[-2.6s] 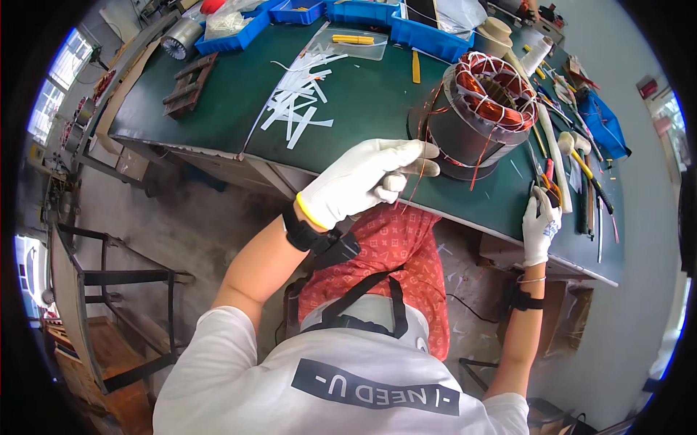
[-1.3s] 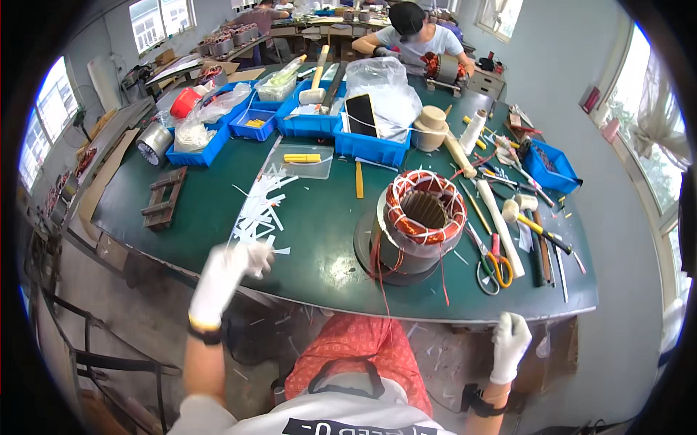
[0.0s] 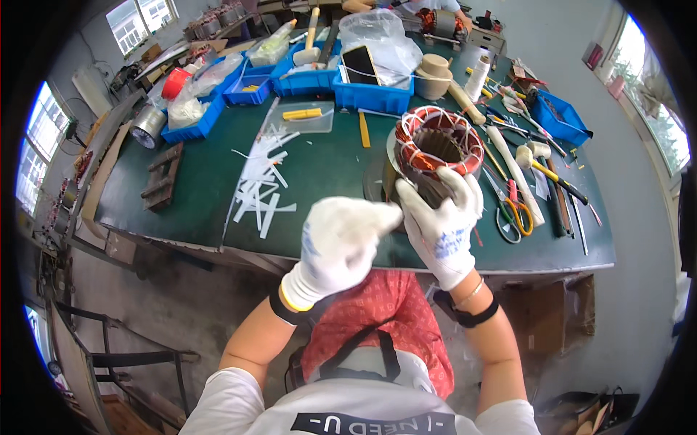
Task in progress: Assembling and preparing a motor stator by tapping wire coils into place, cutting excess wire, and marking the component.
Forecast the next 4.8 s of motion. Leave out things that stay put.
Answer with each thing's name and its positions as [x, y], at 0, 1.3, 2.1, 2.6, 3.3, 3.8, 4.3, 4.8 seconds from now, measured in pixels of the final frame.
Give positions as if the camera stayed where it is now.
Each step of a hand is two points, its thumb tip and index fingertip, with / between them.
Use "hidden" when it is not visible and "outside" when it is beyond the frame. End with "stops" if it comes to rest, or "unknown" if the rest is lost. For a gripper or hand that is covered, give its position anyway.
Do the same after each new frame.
scissors with orange and green handles: [511, 211] [511, 211] [508, 208] [450, 264] [404, 235] [525, 224] [531, 224] [531, 224]
dark folded sandpaper piece: hidden [489, 198] hidden hidden hidden hidden [462, 88] [554, 195]
left hand: [372, 230]/[391, 218] [435, 189]/[448, 187] [370, 213]/[375, 216] [353, 202]/[356, 204] [355, 209]/[356, 212] [372, 172]/[383, 166] [467, 180]/[446, 175] [457, 176]/[446, 167]
right hand: [413, 206]/[402, 186] [447, 208]/[453, 199] [516, 220]/[522, 208] [439, 291]/[453, 271] [393, 258]/[422, 253] [523, 232]/[537, 233] [468, 118]/[460, 118] [534, 196]/[534, 185]

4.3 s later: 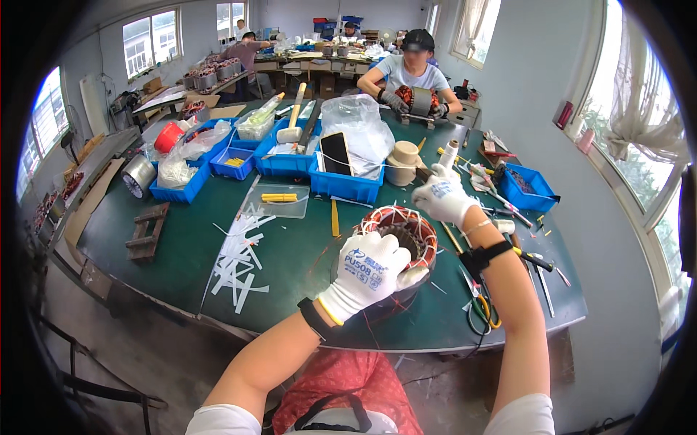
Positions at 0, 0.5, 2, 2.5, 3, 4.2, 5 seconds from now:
scissors with orange and green handles: [479, 304] [479, 304] [479, 304] [478, 297] [489, 347] [472, 344] [475, 296]
dark folded sandpaper piece: [423, 175] [505, 273] hidden hidden hidden hidden [435, 343]
left hand: [418, 269]/[399, 267] [408, 268]/[397, 261] [379, 276]/[376, 269] [376, 274]/[376, 267] [382, 288]/[379, 284] [359, 308]/[362, 312] [408, 364]/[413, 315]
right hand: [427, 204]/[419, 204] [485, 277]/[485, 266] [542, 314]/[533, 289] [482, 313]/[489, 302] [468, 357]/[477, 348] [448, 345]/[457, 344] [409, 362]/[400, 349]

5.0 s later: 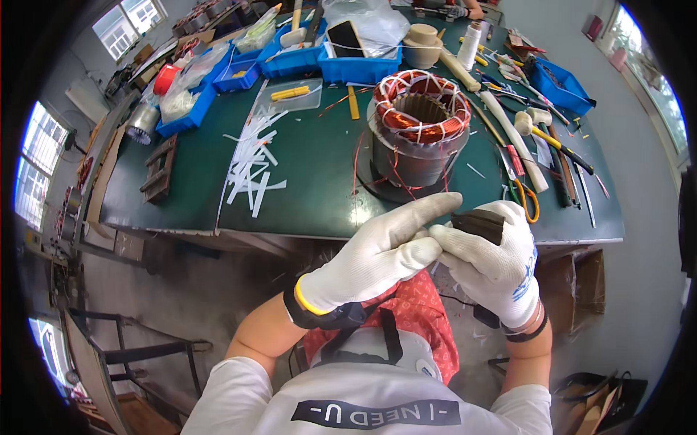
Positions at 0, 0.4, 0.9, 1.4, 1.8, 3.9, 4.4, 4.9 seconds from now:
motor stator with copper coils: [418, 130] [418, 130] [418, 130] [418, 130] [418, 130] [415, 138] [416, 133] [404, 49]
dark folded sandpaper piece: [478, 225] [455, 222] [484, 220] [498, 235] [537, 169] [497, 202] hidden hidden
short piece of thin red wire: [427, 241] [408, 269] [433, 251] [457, 241] [498, 183] hidden hidden hidden
left hand: [447, 247]/[448, 191] [432, 323]/[464, 229] [443, 301]/[477, 230] [479, 292]/[502, 242] [506, 203]/[496, 165] [405, 184]/[354, 127] [374, 44]/[394, 54] unknown
right hand: [447, 253]/[435, 231] [443, 265]/[431, 253] [463, 247]/[448, 236] [473, 243]/[474, 229] [522, 188]/[523, 178] [471, 227]/[484, 200] [463, 57]/[445, 57] unknown

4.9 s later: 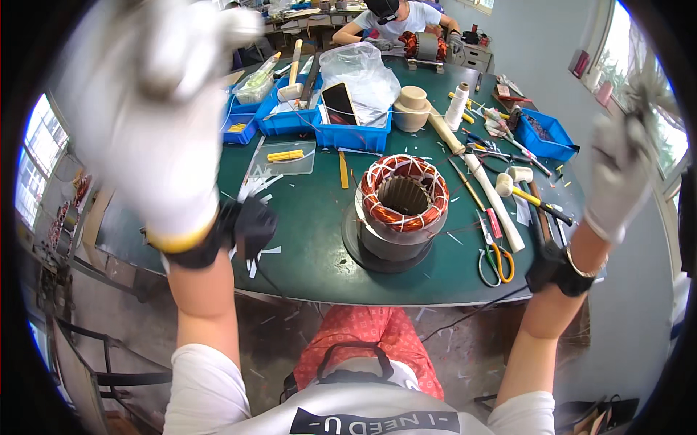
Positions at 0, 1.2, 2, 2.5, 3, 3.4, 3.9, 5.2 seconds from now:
white paint marker with pink tip: [528, 153] [528, 153] [541, 167] [533, 165] [564, 264] [484, 329] [448, 313] [449, 266]
left hand: [266, 51]/outside [388, 154]/[389, 132] [372, 139]/[377, 136] [361, 145]/[365, 140] [319, 127]/[321, 117] [445, 341]/[451, 293] [408, 335]/[407, 314] [358, 268]/[354, 267]
right hand: [622, 126]/[611, 102] [479, 260]/[486, 251] [559, 183]/[562, 176] [553, 189]/[557, 188] [600, 268]/[597, 262] [525, 337]/[520, 320] [416, 315]/[416, 308] [436, 252]/[441, 245]

